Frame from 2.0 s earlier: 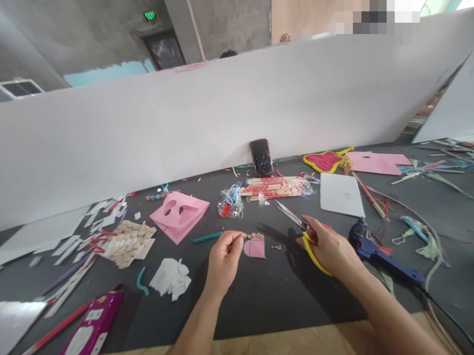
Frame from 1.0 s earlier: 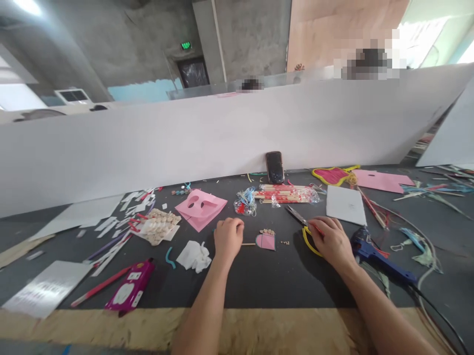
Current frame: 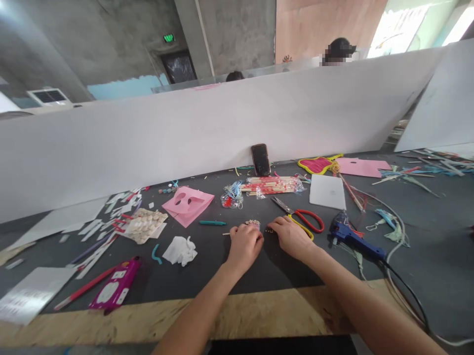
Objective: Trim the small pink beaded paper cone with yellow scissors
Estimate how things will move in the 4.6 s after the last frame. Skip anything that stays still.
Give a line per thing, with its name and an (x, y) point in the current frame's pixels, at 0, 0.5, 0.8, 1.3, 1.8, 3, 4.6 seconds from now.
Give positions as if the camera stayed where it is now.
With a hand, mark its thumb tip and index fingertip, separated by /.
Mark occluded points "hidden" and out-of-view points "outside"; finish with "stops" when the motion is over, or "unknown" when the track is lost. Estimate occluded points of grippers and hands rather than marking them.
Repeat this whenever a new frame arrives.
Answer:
left hand: (262, 238)/(262, 240) (251, 236)/(261, 235) (254, 242)/(262, 241) (263, 246)/(265, 246) (263, 246)/(267, 241) (247, 232)/(255, 225) (300, 345)/(319, 326)
right hand: (280, 232)/(268, 231) (281, 231)/(265, 226) (281, 230)/(268, 234) (284, 227)/(272, 231) (281, 231)/(271, 234) (288, 210)/(293, 221) (244, 322)/(236, 304)

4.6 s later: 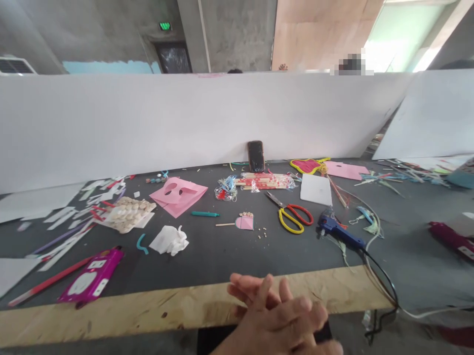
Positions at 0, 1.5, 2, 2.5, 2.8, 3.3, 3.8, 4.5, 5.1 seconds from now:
left hand: (294, 324)/(313, 304) (242, 264)/(242, 248) (241, 266)/(242, 248) (249, 260)/(254, 241) (268, 256)/(270, 240) (253, 235)/(264, 226) (251, 236)/(266, 233) (249, 233)/(260, 233) (236, 225)/(241, 229)
right hand: (242, 304)/(233, 288) (283, 237)/(265, 227) (289, 241)/(278, 232) (313, 260)/(303, 253) (314, 259)/(304, 251) (313, 257)/(303, 252) (314, 257)/(303, 253) (298, 247)/(284, 240) (293, 219)/(291, 212)

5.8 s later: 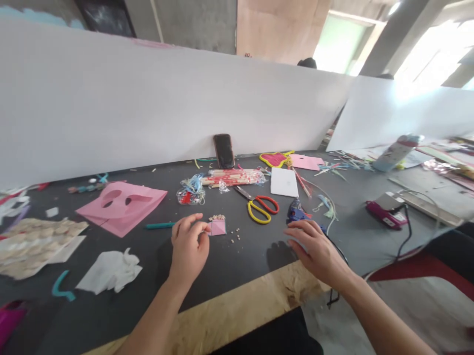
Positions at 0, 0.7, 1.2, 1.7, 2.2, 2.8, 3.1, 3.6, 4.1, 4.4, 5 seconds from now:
blue hot glue gun: (299, 214) (312, 212) (331, 215) (306, 222) (282, 225) (276, 244) (276, 245) (270, 230) (268, 231) (267, 234) (273, 236)
left hand: (201, 231)/(209, 230) (205, 231)/(210, 233) (207, 234)/(212, 235) (207, 233)/(212, 235) (222, 238)/(225, 226) (273, 260)/(270, 227) (263, 253)/(264, 226) (246, 243)/(249, 222) (248, 245)/(253, 224) (252, 247)/(255, 224) (250, 245)/(251, 221)
right hand: (292, 241)/(283, 232) (317, 217)/(314, 208) (336, 226)/(326, 222) (314, 238)/(305, 229) (288, 250)/(280, 234) (277, 265)/(271, 239) (278, 263)/(272, 240) (281, 253)/(271, 233) (279, 258)/(277, 234) (281, 263)/(279, 236) (279, 263)/(272, 241)

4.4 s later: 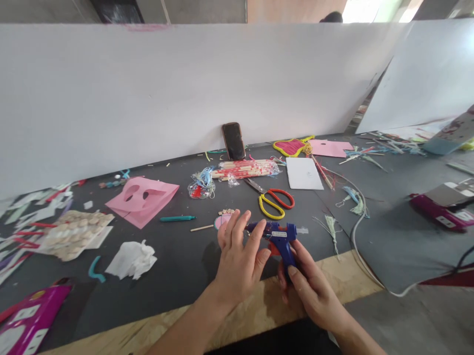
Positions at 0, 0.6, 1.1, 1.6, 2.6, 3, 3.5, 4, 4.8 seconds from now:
blue hot glue gun: (278, 235) (286, 237) (294, 244) (291, 247) (289, 246) stops
teal pen: (178, 219) (178, 219) (178, 219) (178, 219) (179, 212) (147, 191) (167, 197) (177, 194) (173, 200)
left hand: (261, 247)/(265, 223) (259, 245)/(260, 219) (214, 214)/(206, 196) (221, 276)/(216, 246) (173, 212)/(178, 212) (144, 195)/(146, 195) (161, 200)/(162, 200) (175, 196)/(174, 197) (136, 273)/(152, 251)
right hand: (294, 268)/(293, 237) (292, 268)/(286, 242) (295, 252)/(289, 243) (292, 255)/(285, 248) (286, 257)/(281, 250) (285, 257)/(281, 252) (286, 257)/(283, 238) (286, 256)/(282, 239) (281, 259)/(280, 238)

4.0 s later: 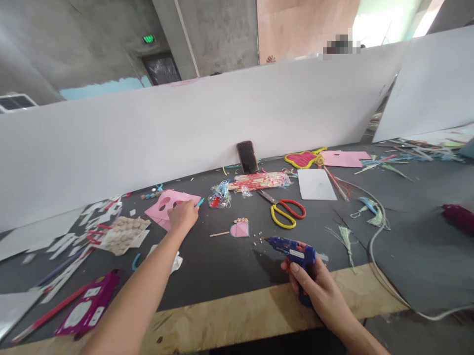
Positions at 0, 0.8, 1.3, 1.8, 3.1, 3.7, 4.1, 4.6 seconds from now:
blue hot glue gun: (295, 251) (295, 251) (295, 249) (290, 253) (294, 227) (303, 239) (298, 252) (295, 256)
crumpled white tissue: (175, 261) (161, 260) (179, 238) (114, 293) (178, 244) stops
tiny beige bead: hidden hidden hidden hidden hidden (244, 228) (251, 236) (252, 238)
left hand: (197, 206)/(196, 207) (165, 270)/(178, 252) (187, 244)/(198, 239) (110, 318)/(138, 288) (258, 240)/(260, 243) (244, 226)/(247, 229) (250, 232)/(252, 237) (251, 233)/(252, 239)
right hand: (293, 261)/(291, 247) (288, 263)/(289, 245) (290, 260)/(289, 254) (282, 265)/(283, 252) (291, 232)/(291, 231) (302, 247)/(300, 235) (300, 259)/(297, 242) (296, 263)/(293, 246)

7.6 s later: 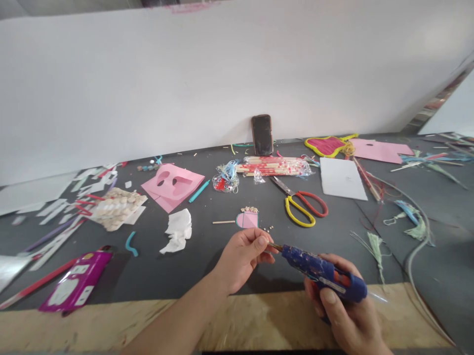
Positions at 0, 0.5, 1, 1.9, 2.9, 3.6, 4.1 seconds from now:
right hand: (326, 285)/(321, 261) (325, 283)/(321, 261) (331, 282)/(325, 257) (339, 283)/(322, 252) (332, 282)/(319, 254) (336, 284)/(319, 259) (338, 283)/(322, 258)

